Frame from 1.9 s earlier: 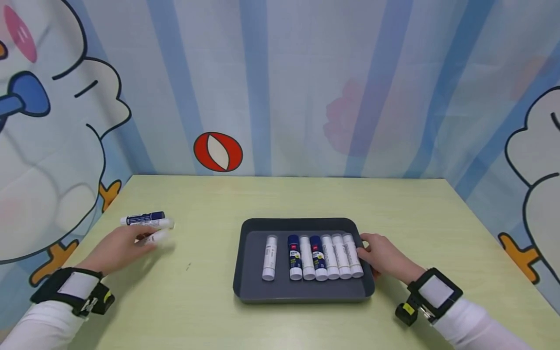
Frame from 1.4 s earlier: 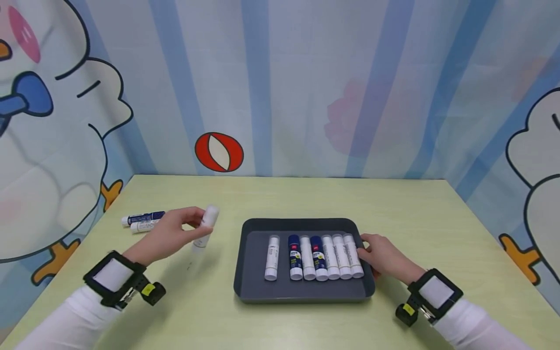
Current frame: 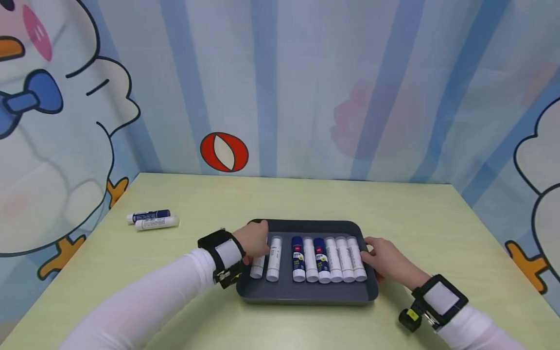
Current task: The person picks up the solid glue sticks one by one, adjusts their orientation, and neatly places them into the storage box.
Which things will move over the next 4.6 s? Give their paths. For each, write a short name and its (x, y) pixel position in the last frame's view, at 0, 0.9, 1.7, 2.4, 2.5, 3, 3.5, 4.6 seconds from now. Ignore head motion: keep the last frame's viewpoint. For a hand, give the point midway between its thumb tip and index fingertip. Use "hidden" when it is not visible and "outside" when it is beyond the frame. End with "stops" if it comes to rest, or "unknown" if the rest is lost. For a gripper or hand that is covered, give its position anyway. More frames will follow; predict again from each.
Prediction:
white glue stick: (258, 257) (272, 259) stops
white glue stick: (275, 259) (284, 259) stops
left hand: (267, 235) (277, 240) (279, 238) (268, 223) (258, 219) (179, 208) (170, 217) (173, 224)

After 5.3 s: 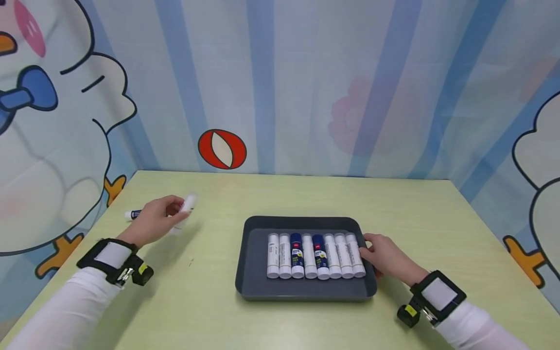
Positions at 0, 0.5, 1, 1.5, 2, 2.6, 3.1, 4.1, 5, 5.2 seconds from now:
white glue stick: (183, 214) (228, 228) (253, 246) (259, 254) stops
left hand: (194, 207) (237, 218) (262, 229) (264, 233) (265, 234) (266, 232) (264, 226) (177, 205) (167, 213) (166, 214)

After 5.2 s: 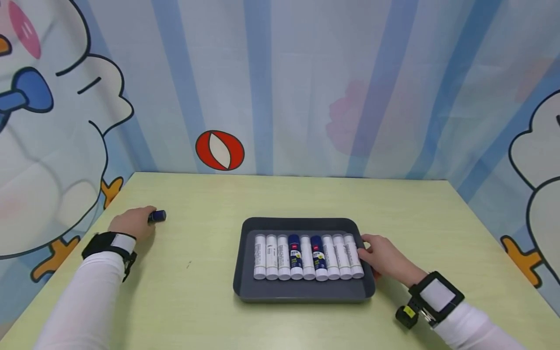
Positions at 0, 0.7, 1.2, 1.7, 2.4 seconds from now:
navy blue glue stick: (146, 218) (155, 213) (198, 215) (236, 229) (250, 255)
left hand: (164, 215) (172, 211) (211, 203) (246, 214) (261, 229)

